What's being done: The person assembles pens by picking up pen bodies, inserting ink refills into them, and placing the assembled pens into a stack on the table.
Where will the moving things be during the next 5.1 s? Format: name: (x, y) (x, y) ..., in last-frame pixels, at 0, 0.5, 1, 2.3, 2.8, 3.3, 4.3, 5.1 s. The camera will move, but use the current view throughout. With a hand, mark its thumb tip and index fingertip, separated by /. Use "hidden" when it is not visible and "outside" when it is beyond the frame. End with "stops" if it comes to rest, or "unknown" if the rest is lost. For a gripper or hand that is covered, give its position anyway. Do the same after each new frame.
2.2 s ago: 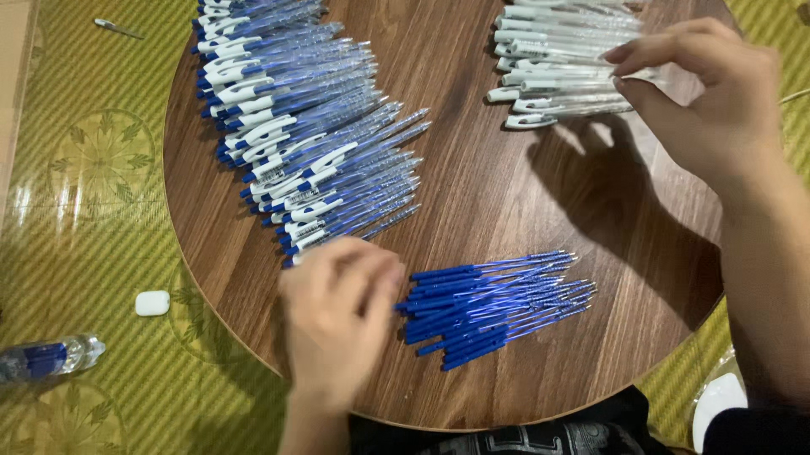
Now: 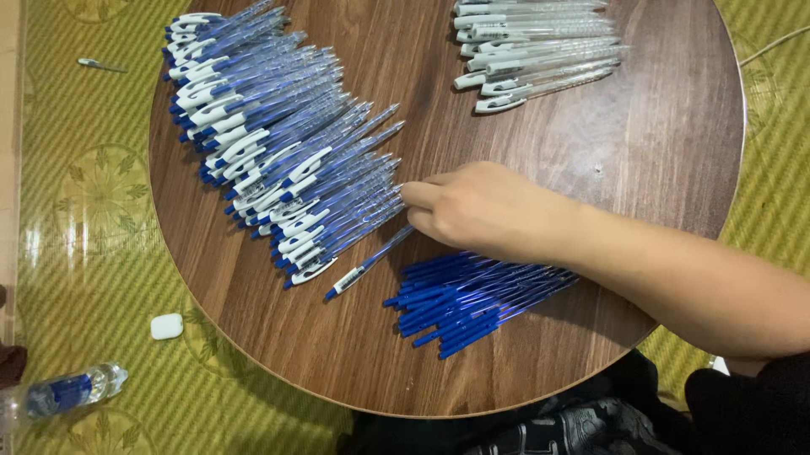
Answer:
clear pen barrel with white clip: (380, 254) (386, 253) (499, 354) (547, 264) (640, 58) (535, 27) hidden hidden
blue ink refill: hidden hidden hidden (447, 332) (464, 303) hidden hidden hidden
clear pen barrel with white clip: hidden hidden hidden (326, 257) (326, 257) (326, 257) (468, 315) (547, 274)
right hand: (440, 209)/(435, 218) (442, 211)/(432, 215) (588, 344)/(579, 312) (719, 175)/(662, 192) outside/(799, 38) (573, 37)/(562, 10) (543, 279)/(516, 285) (721, 219)/(662, 236)

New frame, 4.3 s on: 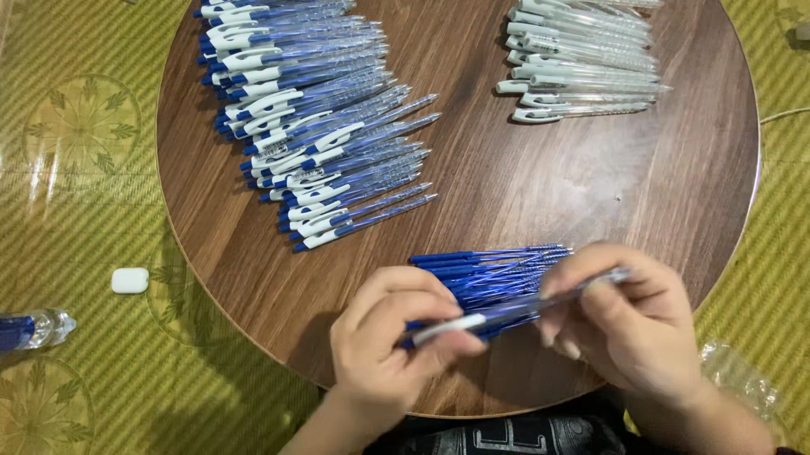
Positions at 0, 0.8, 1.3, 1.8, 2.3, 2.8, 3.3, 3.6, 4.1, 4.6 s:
clear pen barrel with white clip: (521, 307) (627, 276) (618, 292) (684, 95) (576, 63) stops
blue ink refill: hidden (510, 299) (491, 328) (498, 286) (487, 268) stops
clear pen barrel with white clip: (362, 212) (362, 212) (362, 212) (362, 212) (362, 212) (501, 274) (564, 268) (581, 276) (671, 259) (744, 218)
left hand: (477, 343)/(456, 312) (414, 296)/(445, 354) (493, 339)/(496, 311) (496, 323)/(490, 313) (387, 263)/(376, 240) (418, 295)/(403, 281) (449, 305)/(455, 290) (442, 299)/(449, 308) (421, 306)/(454, 261) (473, 310)/(468, 301)
right hand: (588, 285)/(554, 288) (788, 253)/(714, 262) (757, 251)/(697, 261) (777, 115)/(766, 122) (611, 75)/(620, 51) (549, 282)/(525, 227) (618, 236)/(582, 252) (633, 268)/(589, 260) (764, 219)/(704, 252) (768, 183)/(781, 186)

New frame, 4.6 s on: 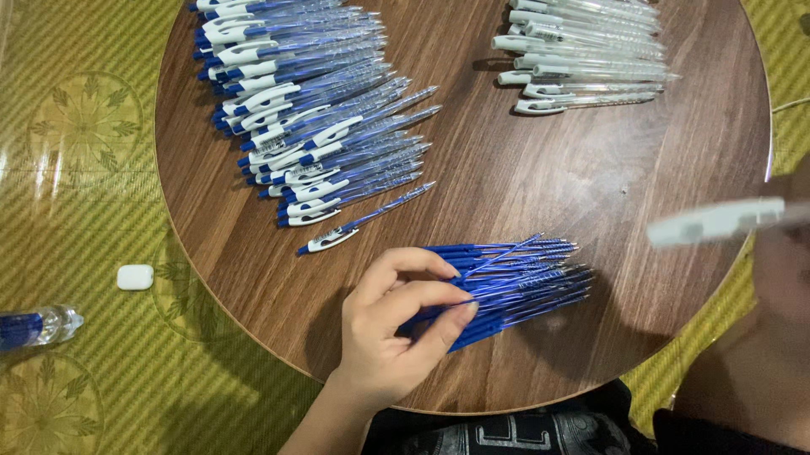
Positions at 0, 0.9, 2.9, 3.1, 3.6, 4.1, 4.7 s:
clear pen barrel with white clip: (753, 214) (597, 120) (597, 120) (597, 120) (597, 120) hidden hidden
clear pen barrel with white clip: (367, 219) (370, 219) (697, 245) (673, 169) (601, 149) (573, 90) (581, 85)
left hand: (470, 309)/(465, 300) (372, 251)/(351, 231) (466, 304)/(466, 298) (476, 307)/(476, 294) (468, 297)/(464, 259) (334, 237)/(333, 224) (340, 245)/(322, 238)
right hand: (779, 176)/(792, 179) (644, 133)/(657, 134) outside/(805, 203) (765, 158)/(772, 183) (610, 164)/(619, 143) (577, 109)/(563, 92) (576, 223)/(558, 184)

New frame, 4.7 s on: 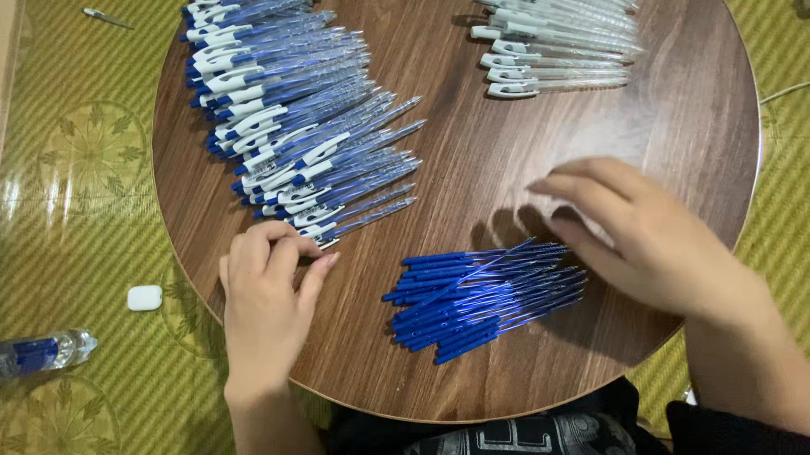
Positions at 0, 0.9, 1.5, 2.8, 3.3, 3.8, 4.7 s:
clear pen barrel with white clip: (354, 225) (533, 284) (559, 292) (641, 19) outside (557, 10) hidden
left hand: (330, 257)/(312, 252) (447, 324)/(455, 303) (431, 307)/(445, 322) (474, 302)/(466, 301) (467, 308)/(463, 289) (330, 107)/(324, 103) (382, 109)/(400, 79)
right hand: (558, 225)/(537, 187) (644, 249)/(604, 262) (699, 274)/(634, 271) (650, 62)/(678, 51) outside/(619, 1) (557, 4)/outside (529, 13)/(534, 28)

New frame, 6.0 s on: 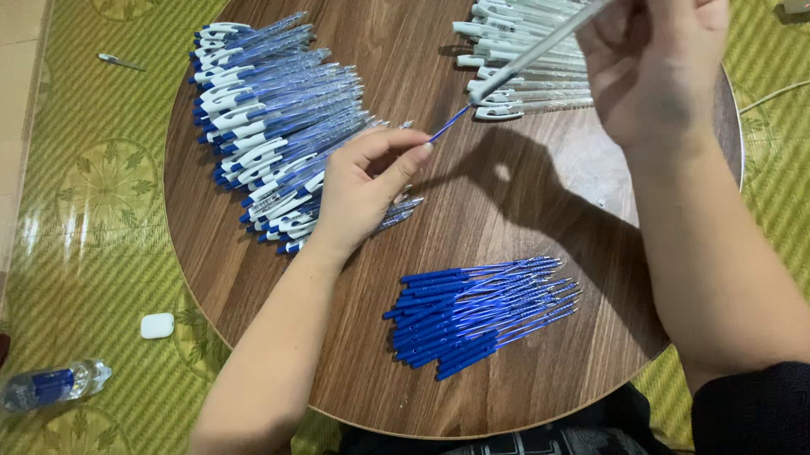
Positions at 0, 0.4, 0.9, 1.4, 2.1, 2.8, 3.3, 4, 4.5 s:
clear pen barrel with white clip: (538, 48) (559, 15) (540, 53) (538, 56) (536, 52) hidden hidden hidden hidden
blue ink refill: (437, 135) (464, 205) (474, 258) (457, 255) (457, 255) (457, 255) (457, 255) (457, 255) hidden
clear pen barrel with white clip: hidden hidden hidden (353, 164) (438, 125) (476, 84) (520, 65) (555, 46) (573, 37)
blue ink refill: hidden hidden hidden hidden hidden hidden (446, 128) (463, 211) (459, 261)
left hand: (427, 152)/(429, 144) (466, 213)/(461, 213) (487, 271)/(471, 260) (369, 168)/(351, 162) (420, 158)/(420, 136) (390, 126)/(425, 169) (397, 137)/(418, 122) (464, 215)/(457, 215) (468, 259)/(443, 254)
right hand: outside/(670, 16) outside/(615, 4) (563, 59)/(569, 44) (528, 70)/(542, 48) (481, 71)/(474, 83) (526, 34)/(514, 52) outside/(591, 21) unknown

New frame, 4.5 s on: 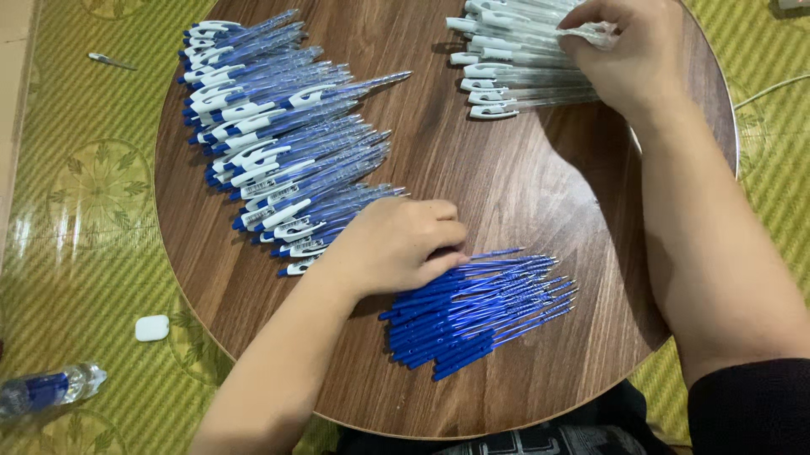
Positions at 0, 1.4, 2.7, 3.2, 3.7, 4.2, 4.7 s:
clear pen barrel with white clip: hidden (496, 81) (519, 68) (560, 1) (545, 51) stops
blue ink refill: hidden hidden (432, 150) (441, 163) (473, 245) stops
blue pen with white clip: (343, 91) (343, 91) (343, 91) (343, 91) (343, 91) (350, 90) (363, 87)
left hand: (467, 257)/(442, 252) (404, 146)/(415, 127) (431, 155)/(433, 150) (442, 175)/(438, 180) (464, 212)/(461, 199) (324, 122)/(315, 100) (343, 135)/(338, 129)
right hand: (562, 34)/(562, 24) (520, 39)/(506, 68) (558, 6)/(546, 40) outside (547, 53)/(551, 40) (539, 52)/(541, 41) (543, 47)/(543, 36)

